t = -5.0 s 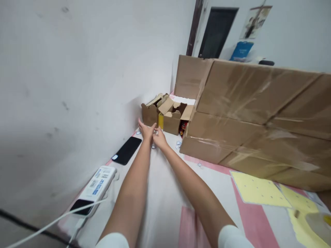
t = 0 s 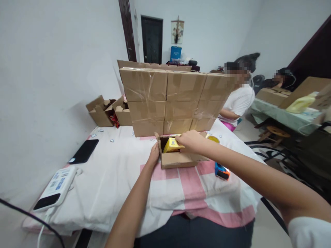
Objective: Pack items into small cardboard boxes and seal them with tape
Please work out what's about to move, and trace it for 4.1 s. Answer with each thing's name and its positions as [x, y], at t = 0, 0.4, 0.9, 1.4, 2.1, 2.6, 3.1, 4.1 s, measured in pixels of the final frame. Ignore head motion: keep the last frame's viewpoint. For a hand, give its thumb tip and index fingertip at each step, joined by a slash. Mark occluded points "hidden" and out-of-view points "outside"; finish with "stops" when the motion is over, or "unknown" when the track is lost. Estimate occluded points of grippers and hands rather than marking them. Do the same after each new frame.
small cardboard box: [178, 154] [180, 154] [180, 154] [184, 150] stops
yellow snack box: [173, 145] [175, 148] [172, 149] [181, 150] [181, 150] [181, 150] [181, 150] hidden
right hand: [182, 148]/[180, 141] [182, 149]/[179, 146] [177, 154]/[175, 149] [187, 138]/[184, 131] [217, 139]/[213, 137] [206, 141]/[209, 140] [210, 141]/[203, 139] [205, 145]/[203, 133]

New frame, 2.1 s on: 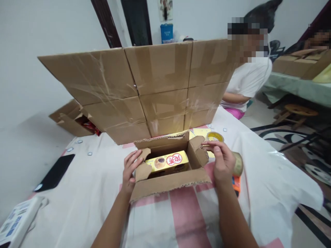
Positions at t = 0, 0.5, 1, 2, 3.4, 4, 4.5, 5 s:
small cardboard box: [170, 169] [169, 170] [169, 170] [169, 165] [167, 166] [167, 163] [167, 163] [171, 160]
orange and blue tape dispenser: [236, 172] [236, 172] [236, 172] [236, 172] [236, 172] [236, 172] [233, 180] [236, 177]
left hand: [132, 181]/[142, 159] [133, 182]/[144, 160] [134, 181]/[144, 160] [134, 180]/[137, 155] [137, 186]/[143, 162] [140, 183]/[140, 158] [143, 178]/[139, 159] [161, 174]/[151, 156]
right hand: [217, 146]/[210, 143] [201, 149]/[204, 148] [205, 149]/[195, 146] [198, 155]/[196, 135] [193, 149]/[189, 140] [249, 156]/[248, 156] [224, 171]/[222, 166] [231, 170]/[224, 162]

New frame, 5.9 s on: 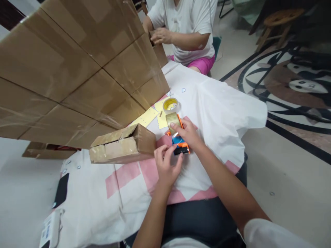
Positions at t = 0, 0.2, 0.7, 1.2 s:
left hand: [179, 153]/[176, 146] [179, 153]/[179, 147] [174, 152]/[176, 148] [176, 150]/[172, 153]

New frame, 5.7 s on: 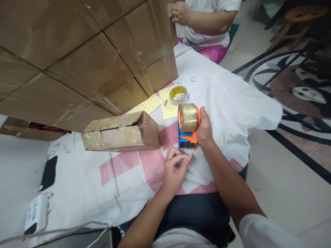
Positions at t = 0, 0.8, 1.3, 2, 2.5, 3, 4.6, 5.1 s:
orange and blue tape dispenser: [188, 125] [208, 121] [204, 123] [221, 126] [216, 125] [196, 142] hidden [160, 169]
left hand: [190, 157]/[192, 160] [195, 168]/[198, 172] [192, 171]/[194, 175] [176, 182]/[177, 190] [177, 184]/[174, 194] [164, 173]/[166, 176] [140, 224]/[142, 223] [146, 198]/[145, 197]
right hand: [204, 107]/[187, 116] [213, 113]/[208, 111] [217, 105]/[208, 108] [243, 129]/[215, 121] [238, 118]/[220, 108] [240, 113]/[215, 107] unknown

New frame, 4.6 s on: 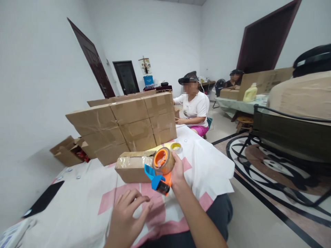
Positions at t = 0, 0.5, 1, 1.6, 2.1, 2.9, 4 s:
orange and blue tape dispenser: hidden [163, 173] [170, 170] [175, 164] [175, 166] [176, 165] [169, 171]
strip of clear tape: hidden hidden hidden [154, 201] [157, 201] [154, 197] [157, 190]

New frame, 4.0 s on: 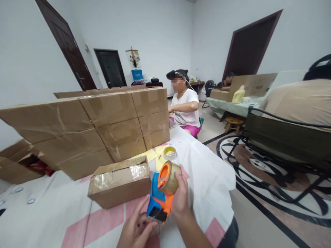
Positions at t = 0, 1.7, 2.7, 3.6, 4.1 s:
orange and blue tape dispenser: [164, 190] [184, 174] [183, 168] stops
strip of clear tape: [148, 221] hidden [120, 220] [116, 169] [115, 169]
left hand: [155, 217]/[148, 196] [101, 231]/[104, 221] unknown
right hand: [177, 170]/[172, 168] [183, 158]/[184, 163] [129, 224]/[127, 233] [118, 164]/[123, 169] [119, 166]/[123, 168]

